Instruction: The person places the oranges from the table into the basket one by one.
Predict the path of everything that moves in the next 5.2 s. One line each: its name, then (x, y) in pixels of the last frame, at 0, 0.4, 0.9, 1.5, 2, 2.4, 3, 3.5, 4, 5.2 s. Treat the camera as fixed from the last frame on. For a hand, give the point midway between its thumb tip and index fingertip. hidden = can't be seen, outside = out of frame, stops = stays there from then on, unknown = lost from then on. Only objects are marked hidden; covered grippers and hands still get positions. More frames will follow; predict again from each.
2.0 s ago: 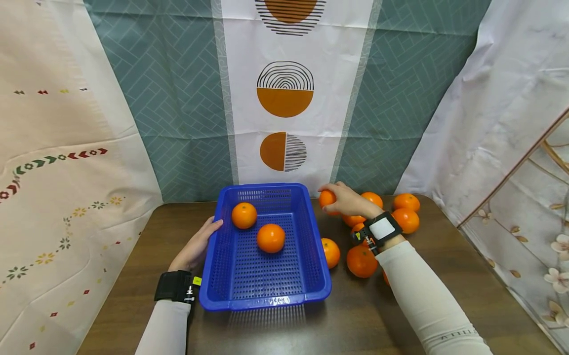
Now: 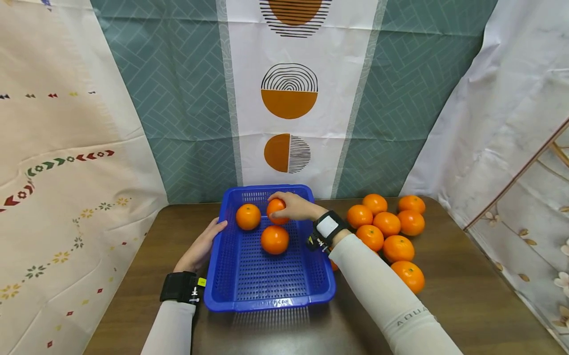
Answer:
right hand: (267, 208) (267, 212) (266, 215) (263, 213) (265, 211) (265, 209) (264, 201) (281, 180) (311, 187) (325, 236)

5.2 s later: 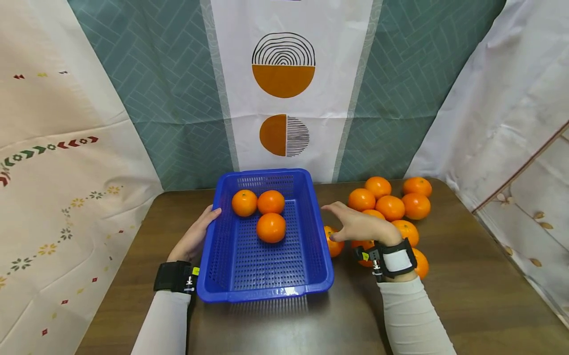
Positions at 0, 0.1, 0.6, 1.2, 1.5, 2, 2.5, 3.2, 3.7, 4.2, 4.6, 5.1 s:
orange: (332, 242) (332, 242) (332, 243) (334, 241) (335, 223) (337, 205) (329, 203) (293, 196) (285, 205) (290, 210) (292, 215) (289, 228)
right hand: (323, 223) (321, 229) (315, 237) (315, 240) (323, 223) (325, 204) (317, 200) (279, 192) (271, 202) (276, 208) (280, 216) (279, 223)

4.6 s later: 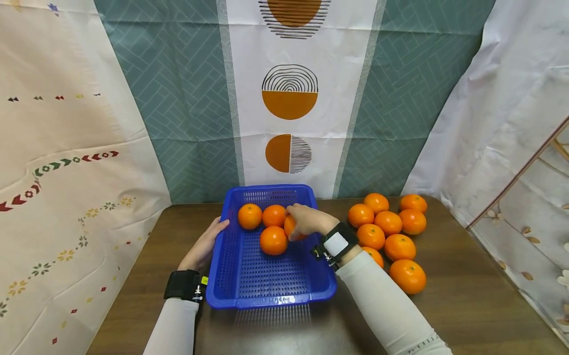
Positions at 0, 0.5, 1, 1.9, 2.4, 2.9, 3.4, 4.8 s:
orange: (296, 227) (293, 239) stops
right hand: (285, 229) (283, 236) (281, 236) (284, 238) (282, 233) (287, 219) (302, 209) (347, 219)

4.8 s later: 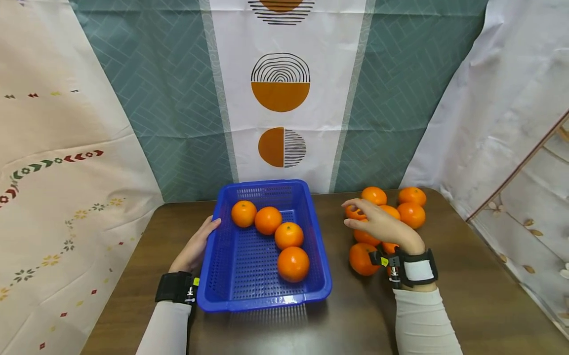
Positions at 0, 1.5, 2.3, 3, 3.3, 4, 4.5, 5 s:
orange: (364, 258) (363, 259) (352, 235) (342, 207) (342, 203) (326, 196) (301, 193) (262, 203)
right hand: (343, 216) (355, 258) (341, 232) (331, 205) (330, 202) (313, 193) (284, 190) (247, 203)

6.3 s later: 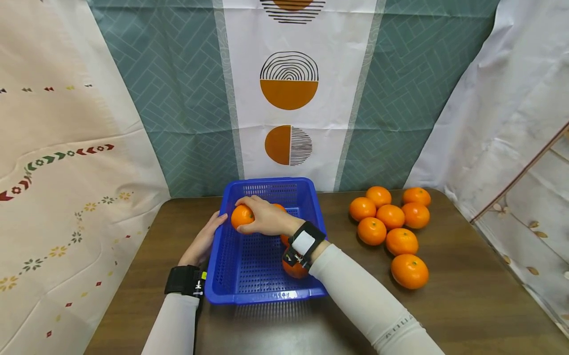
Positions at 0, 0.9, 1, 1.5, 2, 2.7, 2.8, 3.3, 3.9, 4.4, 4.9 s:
orange: (245, 219) (250, 235) stops
right hand: (233, 218) (239, 234) (241, 234) (250, 237) (245, 236) (241, 206) (243, 201) (258, 193) (296, 183) (312, 185) (336, 186)

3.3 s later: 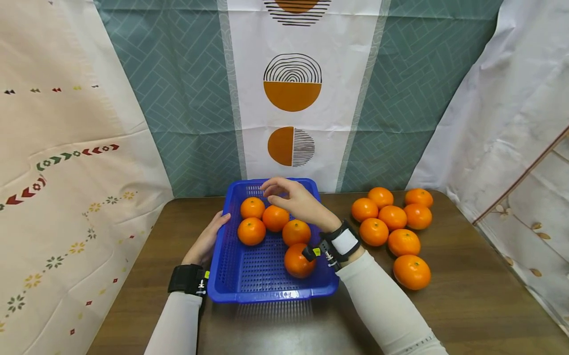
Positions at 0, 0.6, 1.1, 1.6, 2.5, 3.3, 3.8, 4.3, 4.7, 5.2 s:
right hand: (261, 193) (299, 185) (315, 186) (339, 188) (363, 214) (369, 233) (367, 238) unknown

